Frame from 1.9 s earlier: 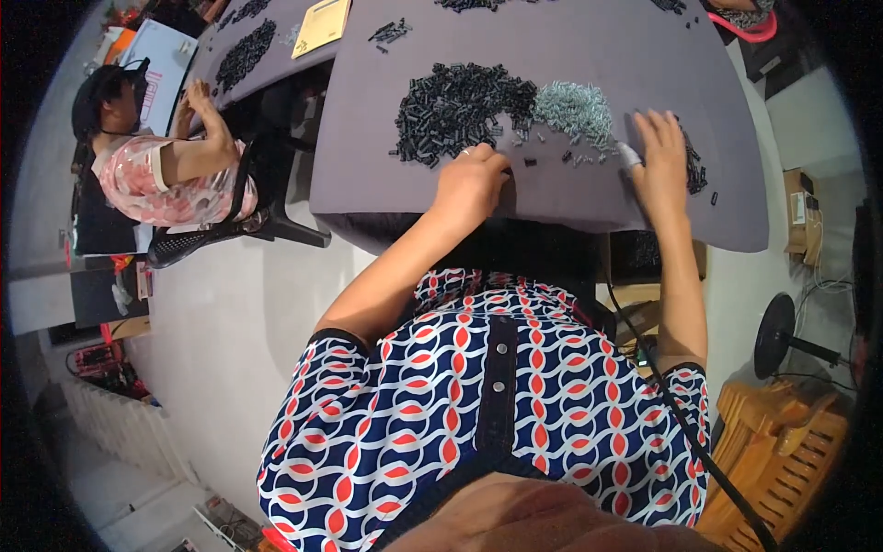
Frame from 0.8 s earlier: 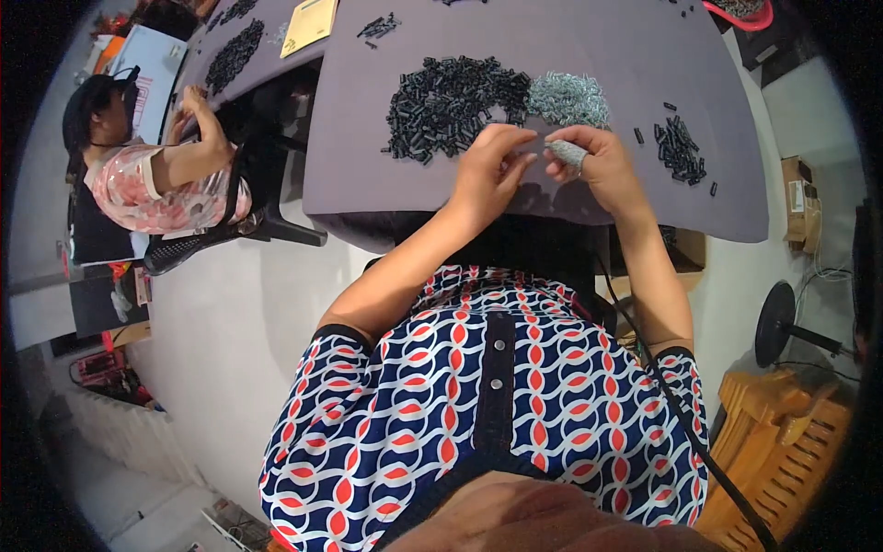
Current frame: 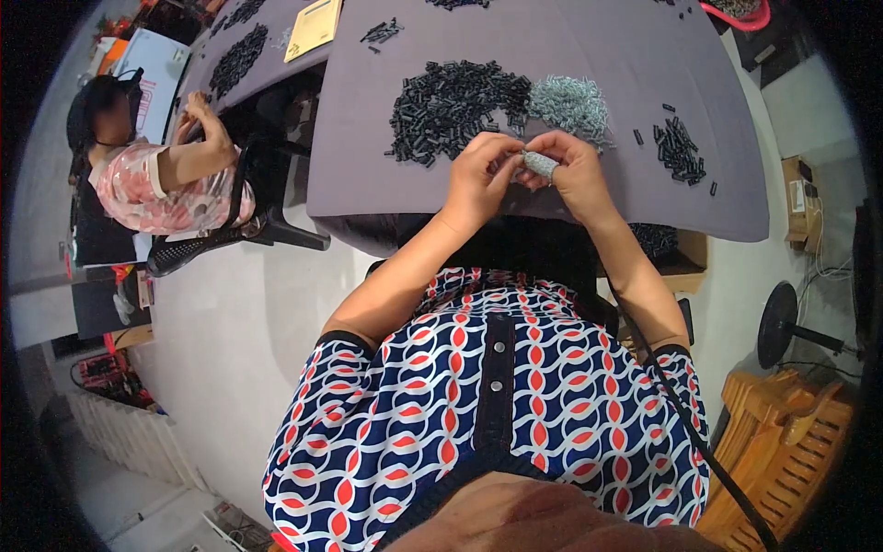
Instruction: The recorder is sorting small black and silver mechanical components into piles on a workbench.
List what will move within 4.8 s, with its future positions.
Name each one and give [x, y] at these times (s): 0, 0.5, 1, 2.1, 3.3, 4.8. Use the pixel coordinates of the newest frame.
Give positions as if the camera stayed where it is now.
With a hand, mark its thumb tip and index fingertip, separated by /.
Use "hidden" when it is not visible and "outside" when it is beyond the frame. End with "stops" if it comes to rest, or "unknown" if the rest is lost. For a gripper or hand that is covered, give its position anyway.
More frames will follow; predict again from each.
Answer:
small black plastic part: [521, 152] [519, 158] [518, 161] [568, 152] [529, 149] hidden
small black plastic part: hidden hidden hidden hidden [437, 85] [501, 160]
small silver spring: [524, 152] [522, 157] [521, 160] [595, 150] [593, 151] [513, 160]
left hand: [518, 159]/[516, 150] [515, 164]/[514, 155] [513, 165]/[514, 157] [560, 157]/[567, 146] [438, 88]/[435, 80] [489, 154]/[496, 148]
right hand: [529, 157]/[527, 150] [528, 161]/[519, 159] [527, 162]/[523, 161] [597, 162]/[599, 152] [600, 166]/[599, 152] [528, 171]/[523, 158]

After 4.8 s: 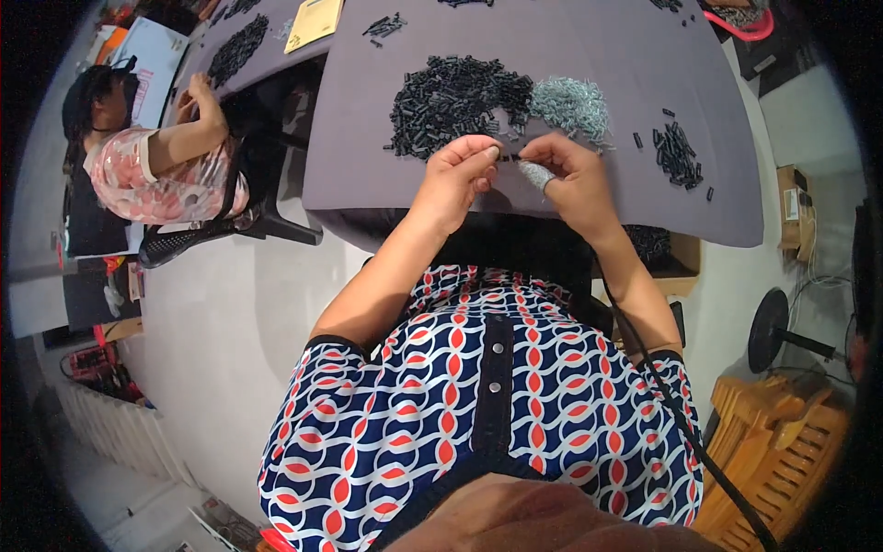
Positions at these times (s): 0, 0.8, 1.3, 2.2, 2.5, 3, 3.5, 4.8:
small black plastic part: [502, 157] [511, 166] [507, 165] [474, 165] [467, 166] [492, 166] [497, 172] [507, 180]
left hand: [490, 150]/[497, 145] [500, 164]/[504, 160] [496, 161]/[501, 162] [463, 164]/[475, 166] [457, 161]/[473, 169] [481, 161]/[495, 175] [489, 168]/[498, 182] [499, 178]/[507, 191]
right hand: [528, 169]/[524, 156] [524, 177]/[519, 163] [521, 176]/[513, 159] [516, 160]/[504, 149] [516, 166]/[501, 149] [507, 162]/[502, 151] [518, 178]/[507, 167] [518, 186]/[520, 179]

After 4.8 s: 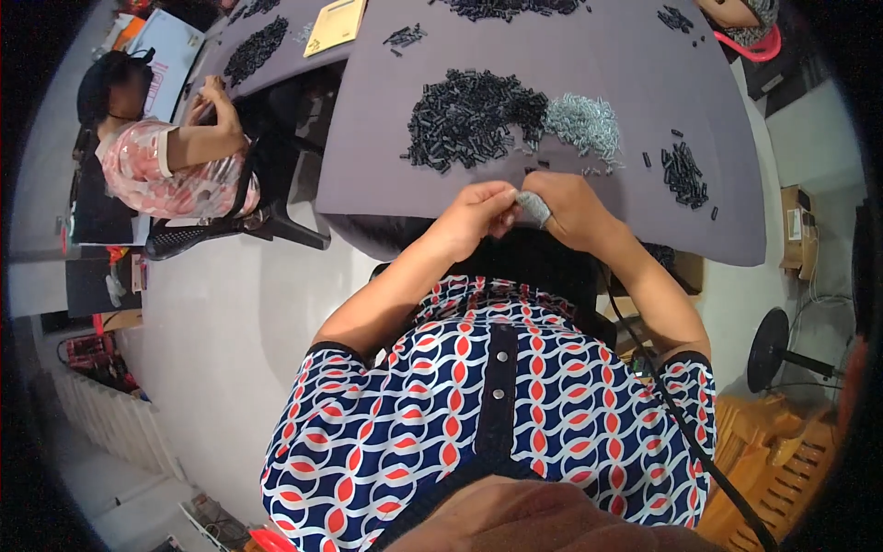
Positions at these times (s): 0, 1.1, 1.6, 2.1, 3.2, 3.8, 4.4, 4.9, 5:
small black plastic part: [519, 195] [525, 179] [523, 191] [523, 177] [518, 205] [678, 158] hidden hidden hidden
left hand: [511, 192]/[518, 205] [519, 177]/[524, 191] [515, 187]/[522, 201] [509, 177]/[520, 183] [512, 194]/[522, 200] [517, 171]/[521, 162] [515, 179]/[522, 172] [503, 140]/[503, 134] [503, 140]/[503, 133]
right hand: [529, 201]/[532, 194] [545, 184]/[536, 169] [542, 202]/[534, 192] [528, 209]/[519, 163] [518, 214]/[523, 197] [673, 190]/[680, 162] [564, 180]/[558, 163] stops

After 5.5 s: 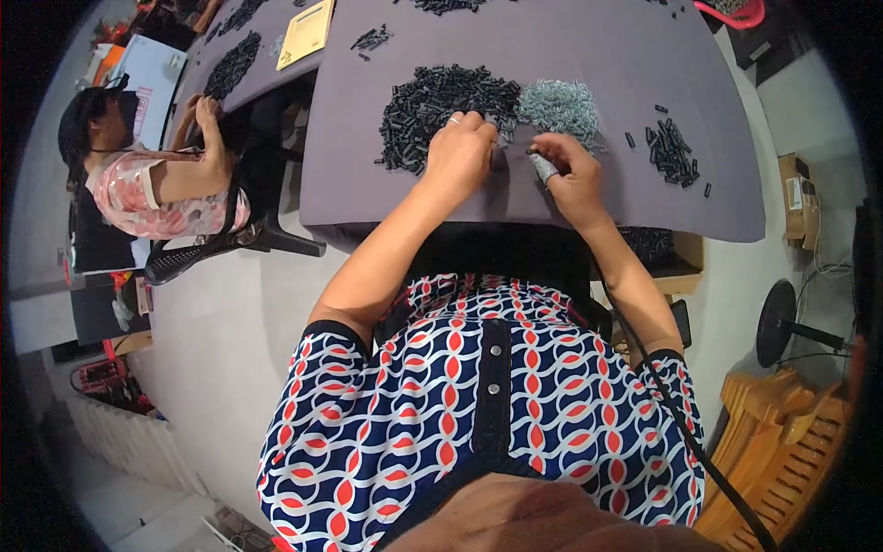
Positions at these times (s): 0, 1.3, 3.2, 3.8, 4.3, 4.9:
left hand: [491, 142]/[490, 136] [467, 128]/[469, 117] [432, 117]/[396, 86] [432, 30]/[402, 8] [480, 3]/outside outside
right hand: [545, 164]/[539, 140] [545, 162]/[547, 151] [551, 171]/[539, 151] [560, 30]/[562, 13] outside outside

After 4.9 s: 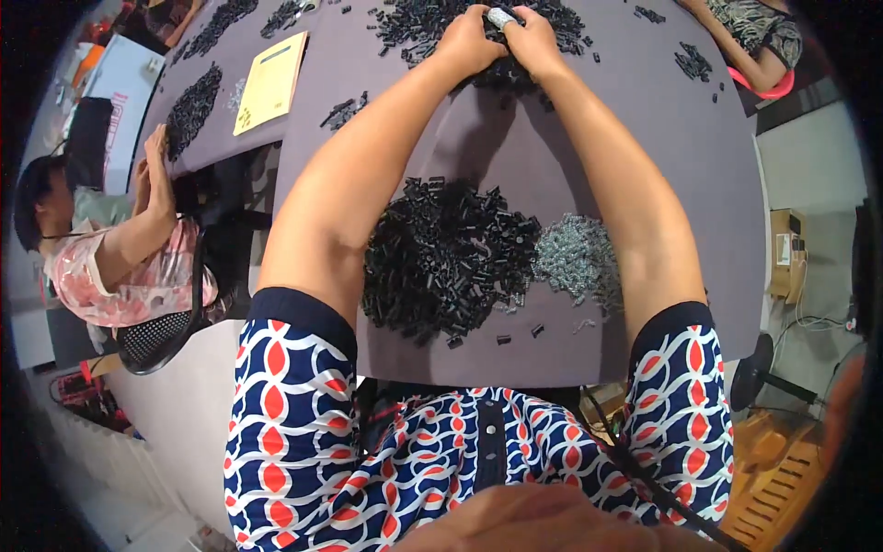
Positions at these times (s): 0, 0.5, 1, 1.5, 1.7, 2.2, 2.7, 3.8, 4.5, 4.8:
pile of black plastic parts: [446, 258] [446, 258] [446, 258] [453, 239] [448, 232] [451, 233] [446, 233] [444, 252] stops
handful of black plastic parts: [497, 33] [473, 85] [441, 197] [430, 208] hidden hidden hidden hidden hidden hidden
left hand: [504, 50]/[480, 11] [485, 110]/[469, 58] [447, 228]/[425, 182] [420, 244]/[400, 196] [372, 213]/[358, 187] [414, 137]/[397, 119] [437, 137]/[442, 121] [381, 228]/[362, 203] [415, 252]/[375, 199] [415, 248]/[374, 192]
right hand: [498, 15]/[505, 12] [487, 80]/[478, 64] [444, 206]/[453, 171] [455, 200]/[455, 171] [527, 138]/[529, 120] [491, 102]/[505, 84] [450, 128]/[450, 116] [527, 139]/[530, 129] [429, 166]/[437, 149] [416, 193]/[415, 179]

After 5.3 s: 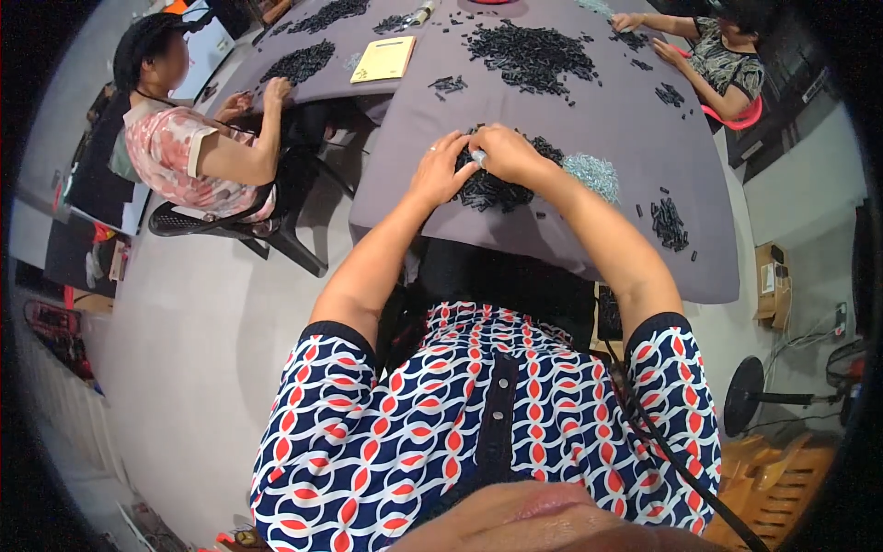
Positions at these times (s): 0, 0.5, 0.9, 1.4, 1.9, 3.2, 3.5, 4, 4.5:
left hand: [475, 166]/[466, 136] [477, 164]/[465, 135] [488, 198]/[478, 151] [477, 208]/[476, 151] [478, 215]/[480, 153] [518, 213]/[524, 161] [517, 201]/[523, 152] [520, 195]/[522, 147] [492, 198]/[495, 177]
right hand: [480, 158]/[474, 148] [544, 228]/[534, 212] [552, 247]/[550, 231] [562, 251]/[557, 233] [561, 254]/[556, 233] [554, 241]/[554, 229] [553, 236]/[553, 227] [556, 235]/[555, 226] [548, 203]/[543, 185]

